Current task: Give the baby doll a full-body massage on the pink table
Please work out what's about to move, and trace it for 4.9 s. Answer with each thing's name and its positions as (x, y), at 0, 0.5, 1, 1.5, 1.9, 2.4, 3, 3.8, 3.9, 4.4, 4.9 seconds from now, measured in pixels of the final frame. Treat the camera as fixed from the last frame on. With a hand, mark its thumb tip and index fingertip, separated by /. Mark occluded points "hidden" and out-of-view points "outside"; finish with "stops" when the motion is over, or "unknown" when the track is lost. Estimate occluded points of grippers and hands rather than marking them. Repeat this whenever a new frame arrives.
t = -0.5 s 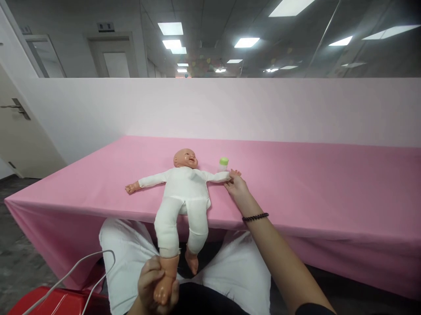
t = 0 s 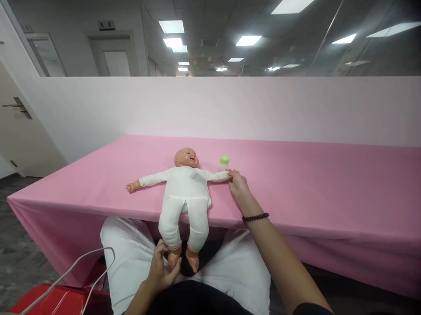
left hand: (176, 258)/(171, 251) (151, 247)/(144, 246) (139, 184)/(124, 181) (144, 182)/(134, 180) (169, 174)/(163, 168) (170, 176)/(168, 169) (147, 179)/(141, 180) (172, 184)/(171, 175) (170, 182)/(168, 173) (145, 180)/(146, 179) (166, 180)/(161, 171)

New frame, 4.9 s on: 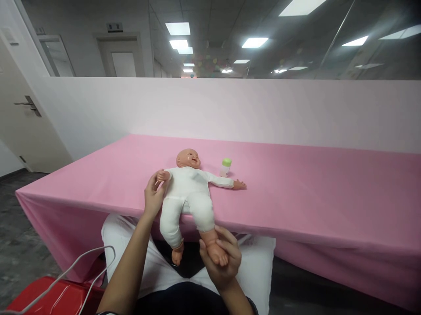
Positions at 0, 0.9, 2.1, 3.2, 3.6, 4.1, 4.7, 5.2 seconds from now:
left hand: (167, 180)/(163, 172) (148, 178)/(144, 176) (158, 176)/(154, 171) unknown
right hand: (204, 240)/(217, 243) (211, 260)/(221, 267) (209, 208)/(224, 195) (194, 202)/(200, 189) (195, 211)/(203, 201) (217, 267)/(223, 265) (198, 215)/(205, 204) (198, 217)/(207, 208)

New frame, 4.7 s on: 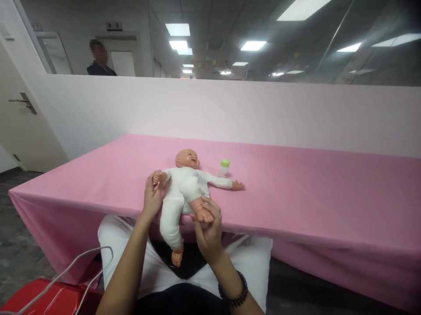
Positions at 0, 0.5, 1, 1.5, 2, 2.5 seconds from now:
left hand: (163, 180)/(161, 173) (162, 179)/(158, 174) (141, 179)/(142, 178) (150, 177)/(146, 173) (169, 184)/(166, 175) (142, 179)/(142, 177)
right hand: (196, 215)/(204, 204) (196, 218)/(205, 208) (215, 265)/(223, 262) (208, 236)/(222, 228) (188, 207)/(192, 195) (216, 262)/(226, 256)

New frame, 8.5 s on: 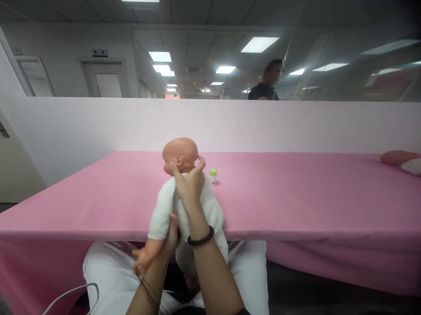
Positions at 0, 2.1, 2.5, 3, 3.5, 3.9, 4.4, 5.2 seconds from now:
baby doll with white cloth body: (188, 213) (175, 194) stops
left hand: (175, 206)/(183, 198) (164, 195)/(161, 186) (170, 194)/(172, 185) (180, 200)/(179, 203) (174, 191)/(176, 192) (174, 192)/(175, 197) (176, 188)/(177, 193) (175, 183)/(178, 186)
right hand: (173, 163)/(198, 156) (178, 170)/(187, 168) (183, 194)/(181, 194) (181, 201)/(181, 201) (185, 192)/(180, 191) (184, 192)/(183, 197) (182, 190)/(180, 192) (180, 184)/(178, 184)

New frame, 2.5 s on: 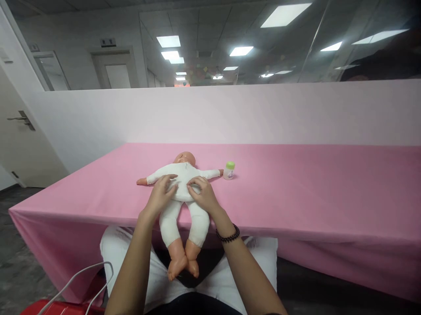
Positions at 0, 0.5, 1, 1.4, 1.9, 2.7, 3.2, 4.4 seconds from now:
left hand: (177, 186)/(178, 177) (187, 193)/(186, 195) (181, 183)/(183, 184) (181, 184)/(182, 189) (183, 180)/(184, 185) (182, 175)/(185, 178) (181, 174)/(183, 174) (179, 172)/(183, 168)
right hand: (190, 187)/(188, 187) (188, 194)/(188, 194) (192, 185)/(187, 184) (191, 185)/(190, 189) (189, 182)/(187, 184) (187, 176)/(185, 177) (188, 174)/(185, 173) (188, 171)/(186, 168)

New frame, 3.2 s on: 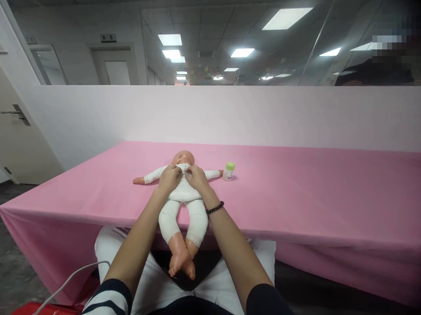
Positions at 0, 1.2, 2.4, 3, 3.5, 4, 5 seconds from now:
left hand: (180, 173)/(182, 174) (179, 171)/(182, 167) (182, 177)/(184, 179) (181, 183)/(181, 187) (181, 186)/(180, 193) (180, 190)/(181, 197) (179, 196)/(183, 200)
right hand: (187, 173)/(185, 173) (188, 170)/(186, 167) (187, 177)/(185, 178) (185, 183)/(185, 186) (189, 187)/(187, 189) (187, 189)/(187, 191) (189, 196)/(189, 198)

